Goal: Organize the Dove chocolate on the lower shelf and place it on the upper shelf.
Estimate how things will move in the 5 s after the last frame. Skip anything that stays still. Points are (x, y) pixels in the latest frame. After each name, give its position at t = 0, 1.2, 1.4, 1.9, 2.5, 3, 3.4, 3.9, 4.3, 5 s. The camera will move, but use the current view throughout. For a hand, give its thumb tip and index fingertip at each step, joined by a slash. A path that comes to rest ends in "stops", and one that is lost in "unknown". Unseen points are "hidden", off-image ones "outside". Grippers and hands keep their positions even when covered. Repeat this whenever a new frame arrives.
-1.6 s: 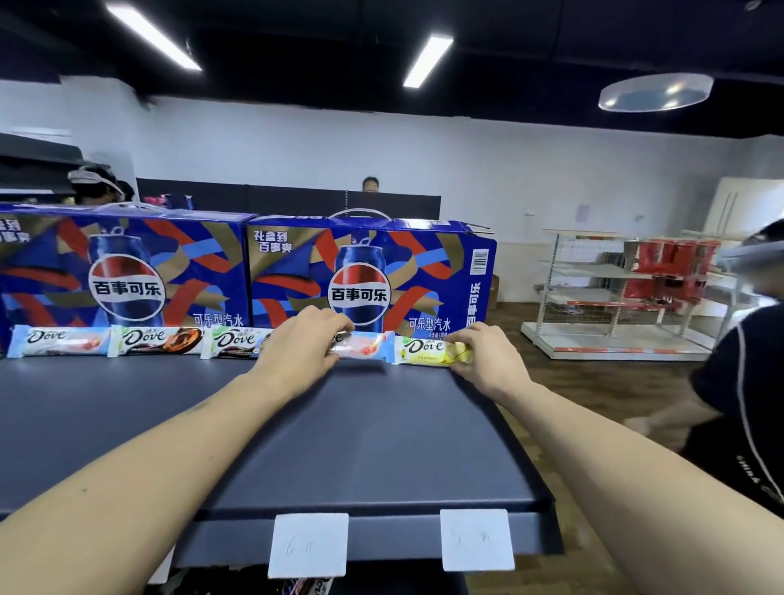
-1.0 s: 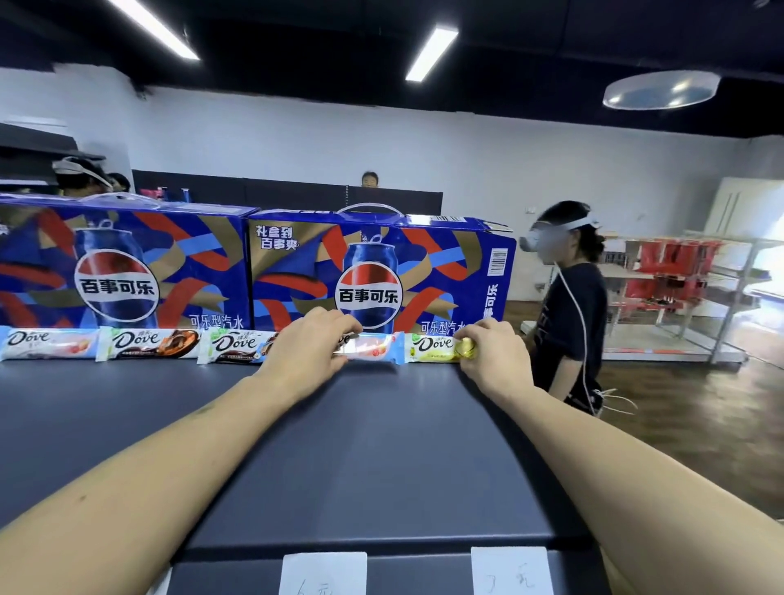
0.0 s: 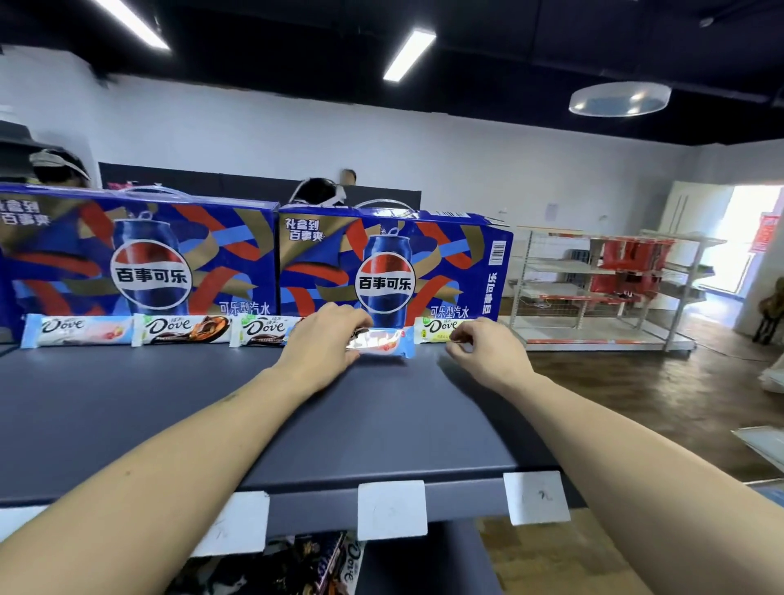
blue and pink Dove bar: (375, 342) (143, 388) (98, 377) (48, 360) (70, 342) (107, 333) (110, 332) (84, 330) stops
left hand: (361, 350)/(370, 323) (80, 398)/(117, 358) (34, 384)/(69, 346) outside/(20, 333) (7, 348)/(38, 335) (51, 331)/(79, 324) (60, 331)/(81, 321) (78, 375)/(88, 357) (11, 506)/(32, 446) outside
right hand: (448, 341)/(454, 340) (248, 389)/(269, 378) (202, 386)/(231, 370) (135, 372)/(172, 369) (134, 350)/(159, 354) (149, 350)/(164, 371) (148, 355)/(160, 376) (116, 401)/(165, 370) (57, 545)/(103, 456) outside

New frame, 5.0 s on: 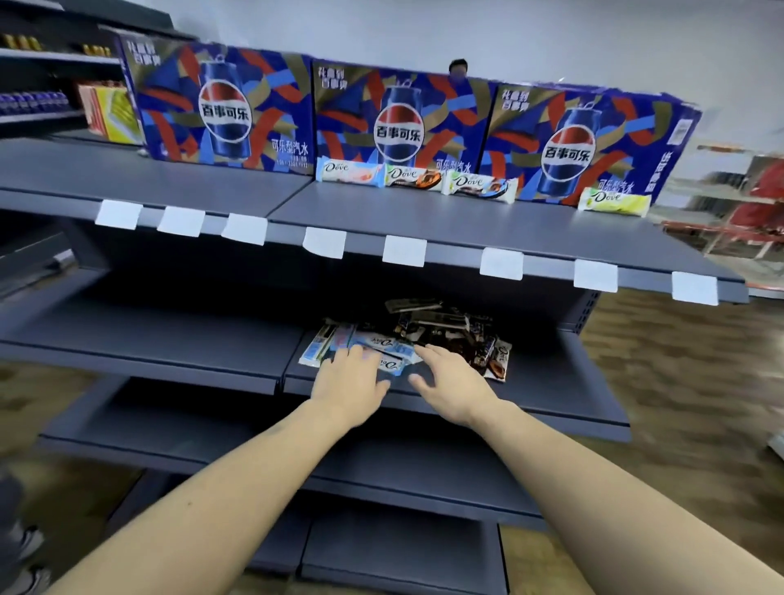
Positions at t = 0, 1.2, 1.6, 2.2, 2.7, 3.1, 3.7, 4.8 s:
white, brown and blue Dove bar: (318, 345) (331, 340) (339, 362) (336, 361) (340, 364) (340, 369) (342, 372) (378, 399)
blue and pink Dove bar: (383, 363) (373, 365) (378, 365) (377, 370) (384, 371) (379, 386) (389, 381) (421, 378)
left hand: (389, 375)/(378, 348) (345, 360)/(342, 347) (356, 359)/(345, 355) (359, 370)/(333, 357) (339, 376)/(333, 360) (328, 382)/(329, 360) (326, 382)/(325, 353) (361, 400)/(366, 379)
right hand: (410, 372)/(417, 342) (376, 369)/(384, 356) (381, 376)/(392, 360) (385, 380)/(390, 364) (383, 381)/(398, 364) (392, 375)/(383, 359) (391, 385)/(408, 366) (426, 390)/(437, 366)

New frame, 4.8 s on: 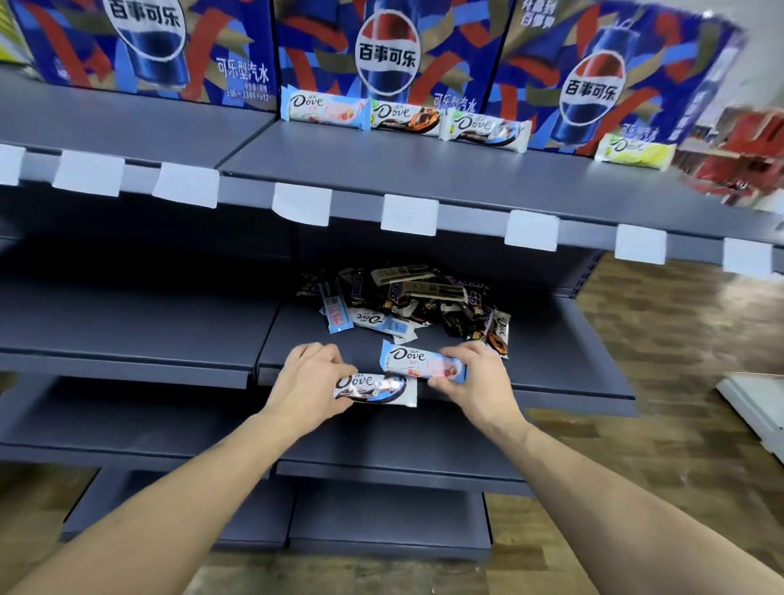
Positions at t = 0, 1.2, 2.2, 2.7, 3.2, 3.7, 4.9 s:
white, brown and blue Dove bar: (372, 388) (478, 211) (307, 109) (295, 100) (278, 90) (276, 99) (458, 149)
blue and pink Dove bar: (423, 363) (569, 175) (384, 124) (353, 114) (335, 105) (334, 107) (325, 107)
left hand: (355, 394)/(359, 367) (434, 232)/(435, 177) (281, 121)/(278, 78) (271, 111)/(269, 74) (256, 98)/(256, 71) (259, 105)/(260, 76) (435, 154)/(437, 120)
right hand: (431, 378)/(441, 349) (569, 207)/(598, 160) (386, 143)/(401, 111) (360, 124)/(355, 105) (345, 116)/(341, 97) (340, 116)/(344, 92) (529, 163)/(527, 153)

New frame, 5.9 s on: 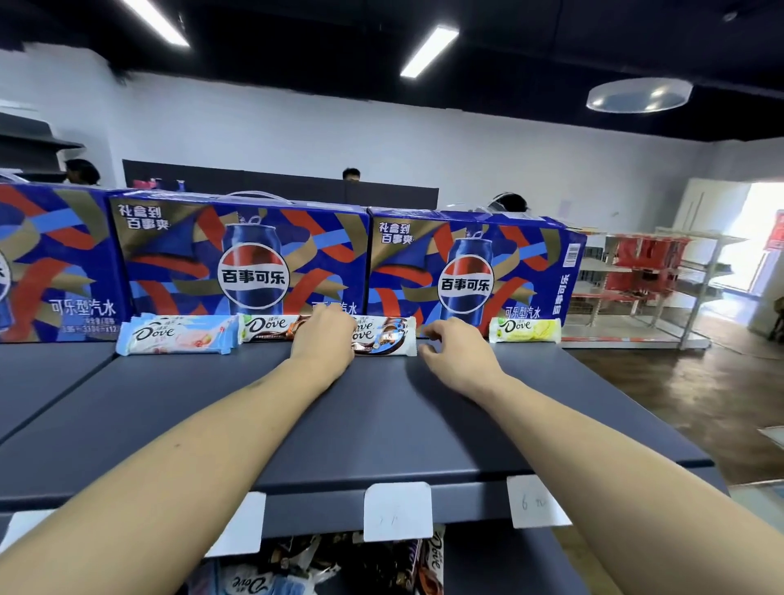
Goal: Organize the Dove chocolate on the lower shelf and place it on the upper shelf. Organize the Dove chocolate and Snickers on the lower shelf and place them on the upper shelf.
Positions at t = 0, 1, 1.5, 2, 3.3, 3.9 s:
blue and pink Dove bar: (202, 579) (202, 579) (202, 579) (202, 579) (203, 580) outside
white, brown and blue Dove bar: (292, 587) (292, 587) (292, 587) (292, 587) outside outside
left hand: (344, 343)/(346, 331) (353, 358)/(337, 341) outside/(366, 550) outside outside outside
right hand: (426, 342)/(423, 334) (423, 374)/(420, 358) outside/(447, 532) outside outside outside

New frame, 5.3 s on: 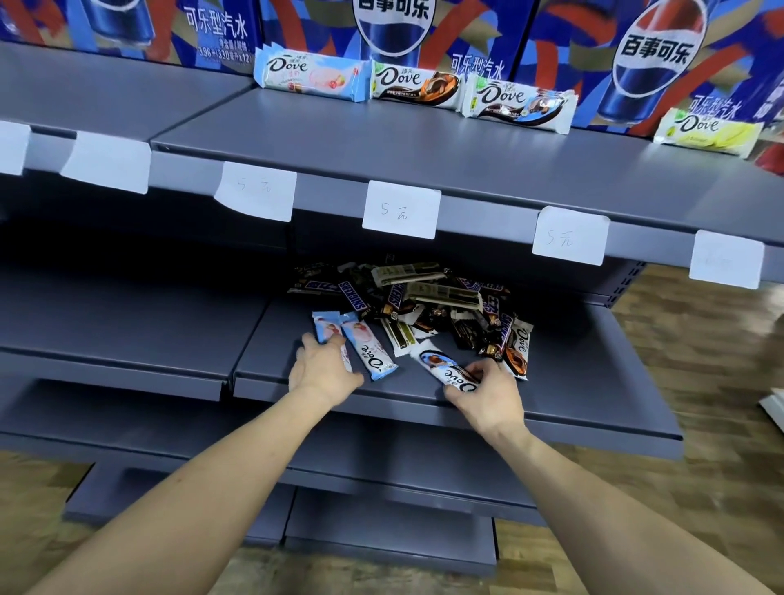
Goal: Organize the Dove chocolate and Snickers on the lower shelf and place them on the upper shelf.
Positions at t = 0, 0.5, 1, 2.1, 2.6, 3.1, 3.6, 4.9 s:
blue and pink Dove bar: (331, 337) (330, 344) (339, 360) (396, 403) (461, 433) (478, 310) (385, 185) (324, 105)
white, brown and blue Dove bar: (446, 368) (440, 378) (430, 372) (459, 369) (546, 380) (640, 252) (520, 153) (436, 82)
left hand: (361, 373)/(342, 335) (335, 374)/(314, 344) (316, 389)/(326, 343) (374, 422)/(383, 382) (428, 483)/(453, 436) (441, 370)/(490, 304) (338, 212)/(360, 135) (296, 81)/(311, 50)
right hand: (445, 387)/(465, 371) (449, 377)/(437, 356) (430, 384)/(446, 349) (479, 389)/(488, 359) (581, 418)/(593, 372) (696, 299)/(719, 233) (561, 184)/(577, 123) (450, 96)/(459, 61)

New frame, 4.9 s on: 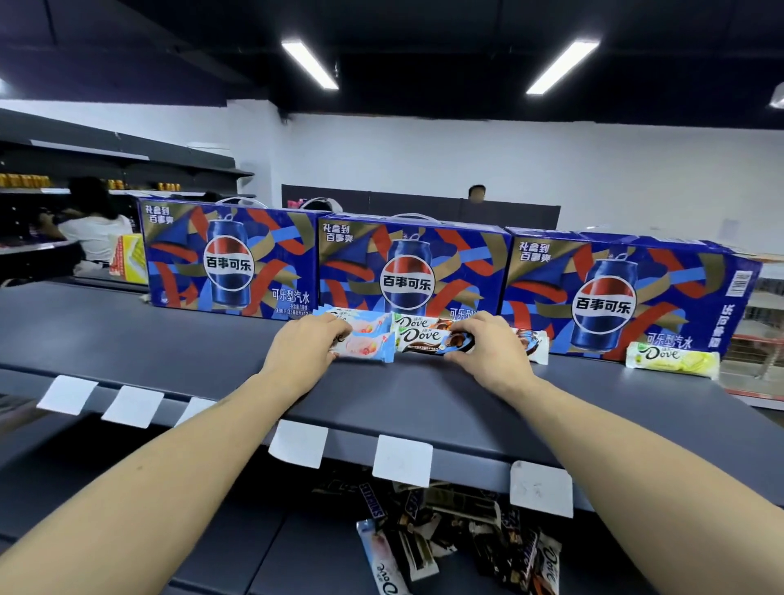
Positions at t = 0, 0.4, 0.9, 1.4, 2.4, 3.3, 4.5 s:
blue and pink Dove bar: (356, 346) (355, 335) (360, 331) (340, 324) stops
white, brown and blue Dove bar: (435, 339) (422, 327) (425, 328) (454, 340) (501, 346) (506, 341) (523, 374)
left hand: (336, 347)/(348, 326) (333, 334)/(344, 320) (328, 329)/(344, 319) (377, 328)/(388, 313) (452, 356)/(447, 346) (468, 355)/(456, 352) outside
right hand: (445, 351)/(450, 326) (430, 340)/(437, 318) (438, 341)/(446, 320) (467, 353)/(474, 330) (528, 361)/(522, 337) (526, 355)/(534, 342) outside

